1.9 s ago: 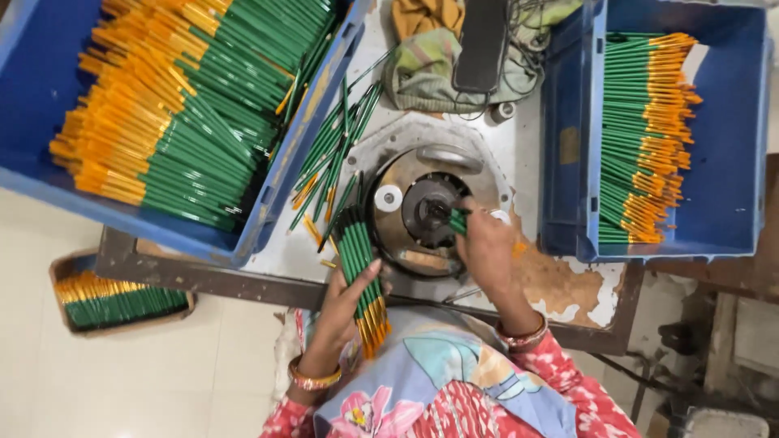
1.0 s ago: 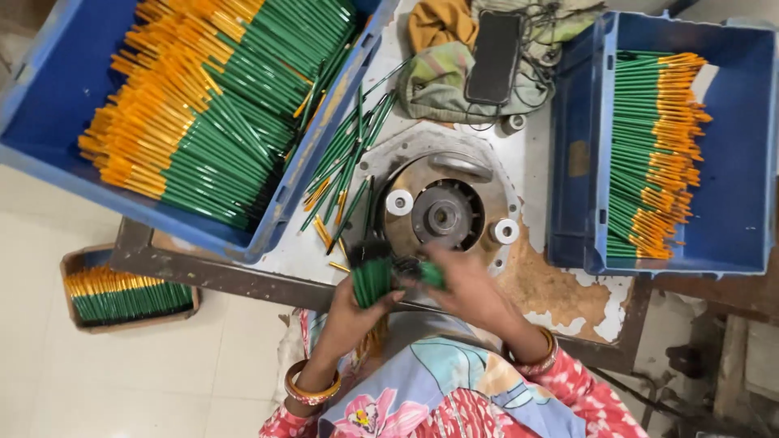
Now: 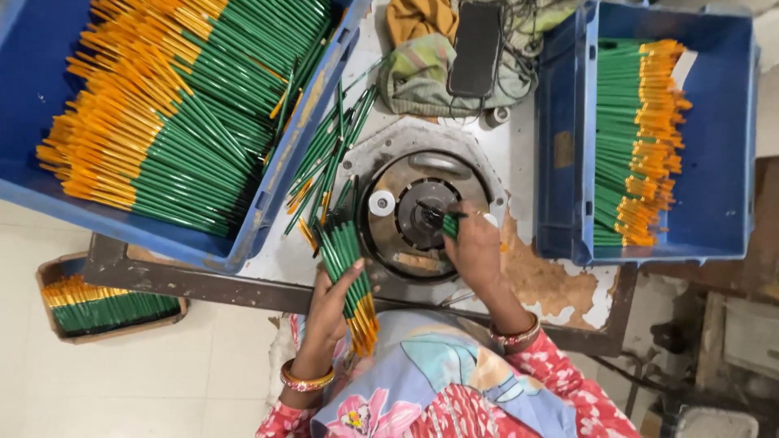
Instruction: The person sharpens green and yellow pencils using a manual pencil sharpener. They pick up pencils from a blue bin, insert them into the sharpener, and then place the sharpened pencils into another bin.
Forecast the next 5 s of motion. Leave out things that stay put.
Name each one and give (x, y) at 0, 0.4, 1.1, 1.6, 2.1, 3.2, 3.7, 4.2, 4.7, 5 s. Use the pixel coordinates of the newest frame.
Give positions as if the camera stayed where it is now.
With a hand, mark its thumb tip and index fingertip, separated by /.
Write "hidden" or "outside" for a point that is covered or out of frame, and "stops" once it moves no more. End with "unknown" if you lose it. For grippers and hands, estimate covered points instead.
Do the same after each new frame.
bunch of green and yellow brush-like pencils: (349, 280) (369, 287) (351, 280) (352, 297) (358, 293) (365, 291) (366, 288) (358, 288) (323, 276) (126, 159)
small bunch of green and yellow brush-like pencils: (453, 225) (419, 280) (456, 227) (471, 245) (503, 244) (442, 275) (460, 232) (450, 222) (643, 175) (618, 199)
left hand: (359, 268)/(354, 256) (388, 299)/(383, 278) (366, 268)/(360, 252) (372, 292)/(369, 274) (371, 282)/(370, 262) (386, 296)/(385, 279) (381, 276)/(380, 267) (371, 280)/(366, 261) (342, 268)/(339, 244) (206, 160)/(140, 122)
right hand: (445, 232)/(449, 208) (416, 277)/(422, 251) (451, 238)/(451, 211) (445, 242)/(456, 222) (482, 239)/(498, 219) (431, 277)/(433, 255) (453, 238)/(457, 210) (447, 229)/(456, 207) (614, 195)/(642, 174) (600, 210)/(612, 184)

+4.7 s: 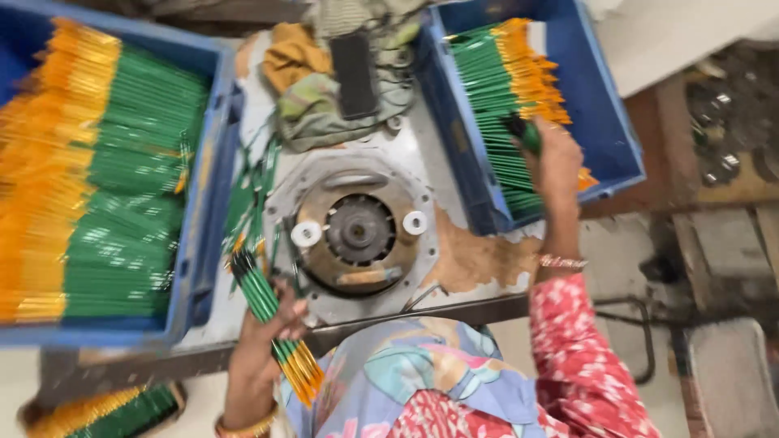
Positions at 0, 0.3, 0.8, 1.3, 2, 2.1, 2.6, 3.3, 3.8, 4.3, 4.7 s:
bunch of green and yellow brush-like pencils: (273, 322) (28, 279) (100, 228) hidden hidden hidden hidden hidden hidden hidden hidden
small bunch of green and yellow brush-like pencils: (528, 136) (529, 161) hidden hidden hidden hidden hidden hidden hidden hidden hidden
thick bunch of green and yellow brush-like pencils: hidden hidden hidden (81, 273) outside outside outside (323, 346) (290, 325) (306, 341) (306, 341)
small bunch of green and yellow brush-like pencils: hidden hidden hidden hidden hidden hidden hidden hidden (395, 211) (380, 230) (377, 227)
left hand: (288, 309)/(280, 288) (111, 255)/(33, 242) (120, 241)/(145, 195) (139, 276)/(138, 269) (42, 221)/outside (31, 237)/outside outside (333, 324)/(324, 287) (302, 302)/(285, 287) (305, 316)/(297, 299) (308, 317)/(297, 299)
right hand: (514, 160)/(527, 136) (518, 176)/(519, 151) (535, 159)/(541, 162) (558, 161)/(561, 161) (556, 162)/(562, 162) (556, 161)/(560, 163) (553, 158)/(558, 158) (286, 312)/(269, 293) (398, 210)/(401, 206) (372, 234)/(374, 226) (366, 231)/(369, 226)

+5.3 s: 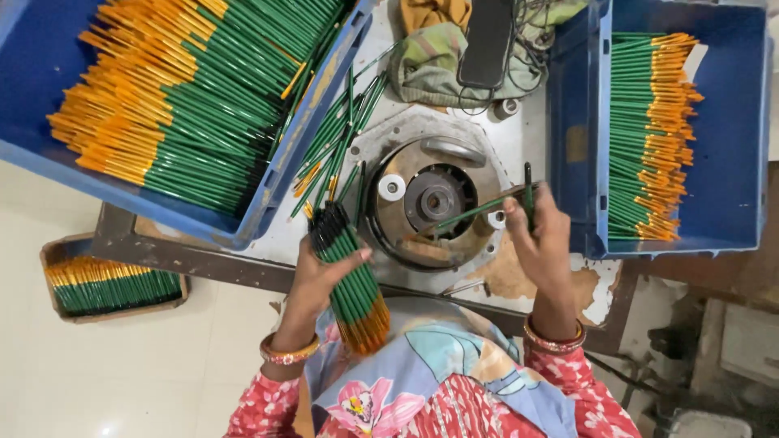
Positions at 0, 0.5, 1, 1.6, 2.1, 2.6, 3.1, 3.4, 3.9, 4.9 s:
thick bunch of green and yellow brush-like pencils: (349, 277) (355, 281) (353, 280) (386, 261) (332, 259) (353, 289) (369, 278) (370, 278) (354, 287) (367, 277)
small bunch of green and yellow brush-like pencils: (526, 201) (469, 206) (457, 203) (421, 259) (460, 208) (454, 211) (491, 229) (497, 229) (455, 211) (464, 244)
left hand: (370, 259)/(358, 238) (364, 260)/(354, 234) (364, 257)/(357, 241) (400, 285)/(380, 235) (344, 232)/(334, 215) (364, 265)/(356, 242) (395, 277)/(381, 243) (396, 275)/(383, 242) (369, 266)/(361, 243) (393, 275)/(382, 245)
right hand: (497, 212)/(505, 217) (470, 214)/(482, 204) (449, 210)/(458, 201) (427, 255)/(436, 238) (467, 224)/(467, 201) (452, 214)/(457, 201) (467, 221)/(470, 214) (470, 239)/(477, 232) (459, 224)/(461, 201) (454, 244)/(460, 222)

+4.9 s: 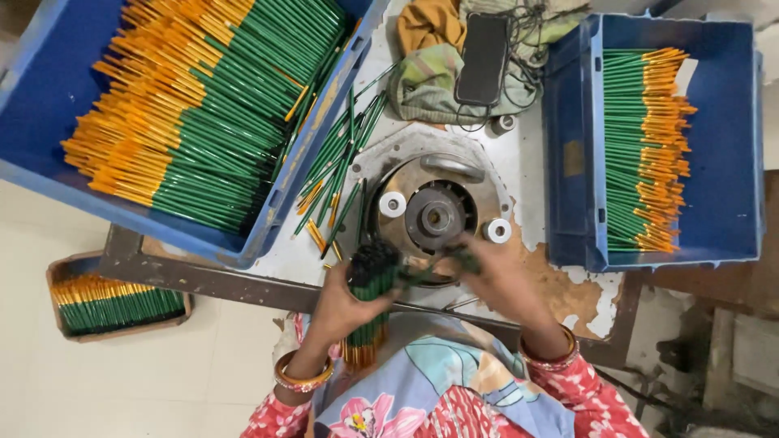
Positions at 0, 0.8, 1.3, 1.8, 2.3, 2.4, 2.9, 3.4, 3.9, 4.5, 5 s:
thick bunch of green and yellow brush-like pencils: (369, 292) (357, 300) (379, 278) (361, 304) (358, 298) (357, 306) (349, 289) (356, 299) stops
small bunch of green and yellow brush-like pencils: (464, 259) (460, 224) (416, 273) (461, 229) (454, 223) (452, 222) (527, 215) (460, 229) (476, 234) (469, 231) (459, 227)
left hand: (394, 290)/(383, 260) (364, 271)/(357, 254) (400, 293)/(389, 258) (371, 274)/(363, 253) (370, 274)/(359, 254) (373, 278)/(360, 258) (371, 269)/(361, 256) (364, 268)/(358, 258) (374, 282)/(362, 256) (357, 268)/(356, 254) (364, 274)/(359, 260)
right hand: (454, 259)/(460, 237) (456, 232)/(461, 212) (423, 271)/(431, 251) (463, 236)/(461, 213) (453, 231)/(460, 208) (453, 234)/(455, 211) (496, 233)/(505, 228) (461, 239)/(461, 213) (457, 236)/(460, 223) (471, 238)/(475, 219) (453, 236)/(460, 214)

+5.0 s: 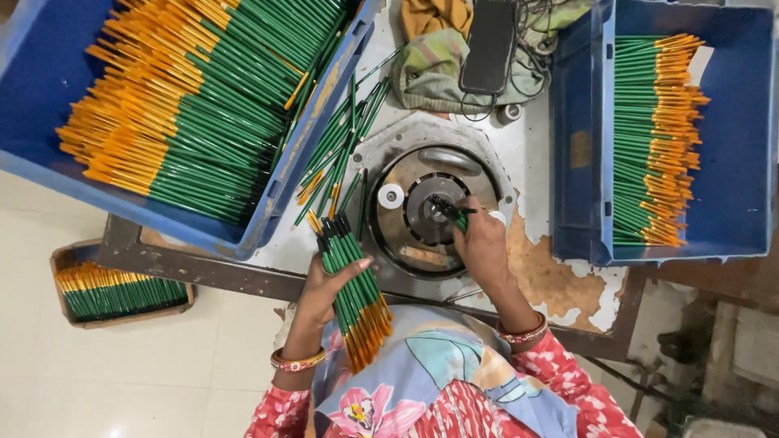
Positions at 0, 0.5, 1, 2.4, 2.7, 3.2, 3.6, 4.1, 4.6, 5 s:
thick bunch of green and yellow brush-like pencils: (353, 292) (374, 273) (364, 296) (346, 296) (350, 291) (367, 274) (355, 295) (352, 293) (373, 272) (360, 290)
small bunch of green and yellow brush-like pencils: (460, 217) (418, 269) (464, 225) (459, 221) (456, 220) (422, 269) (497, 228) (455, 217) (417, 272) (473, 218)
left hand: (364, 264)/(359, 251) (394, 294)/(387, 255) (376, 268)/(372, 249) (358, 260)/(353, 248) (363, 264)/(356, 254) (389, 294)/(381, 261) (357, 260)/(357, 250) (363, 268)/(360, 258) (394, 289)/(386, 259) (368, 262)/(364, 246)
right hand: (454, 226)/(461, 203) (410, 279)/(418, 259) (460, 233)/(465, 207) (461, 226)/(463, 197) (454, 226)/(458, 204) (433, 269)/(432, 244) (482, 232)/(490, 211) (452, 226)/(459, 202) (421, 280)/(416, 251) (477, 225)/(487, 209)

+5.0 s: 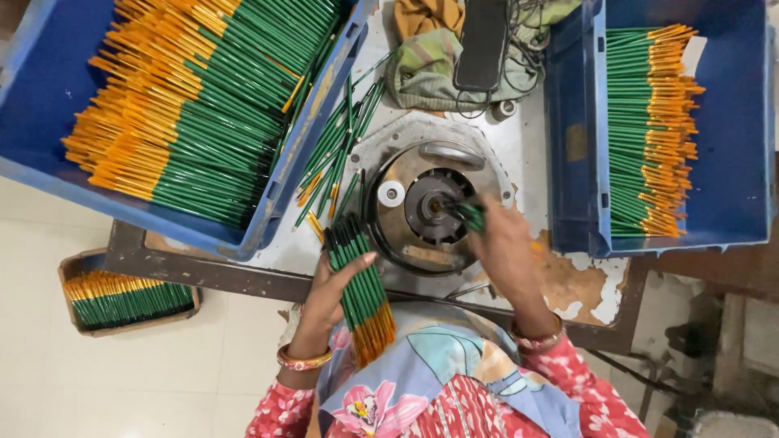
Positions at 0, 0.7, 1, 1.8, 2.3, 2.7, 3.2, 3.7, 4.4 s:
thick bunch of green and yellow brush-like pencils: (360, 290) (354, 293) (379, 270) (355, 289) (371, 274) (355, 290) (354, 290) (373, 274) (355, 293)
small bunch of green and yellow brush-like pencils: (470, 215) (458, 209) (422, 268) (450, 217) (417, 269) (483, 220) (454, 218) (419, 269) (456, 217)
left hand: (367, 262)/(364, 246) (369, 273)/(360, 256) (397, 286)/(391, 253) (366, 263)/(361, 251) (392, 290)/(385, 255) (358, 261)/(359, 255) (363, 261)/(360, 254) (392, 291)/(387, 262) (367, 264)/(359, 250)
right hand: (474, 223)/(483, 207) (450, 224)/(460, 198) (423, 278)/(434, 257) (450, 227)/(456, 200) (426, 278)/(430, 258) (477, 223)/(488, 205) (452, 229)/(458, 200) (426, 275)/(433, 255) (454, 227)/(460, 200)

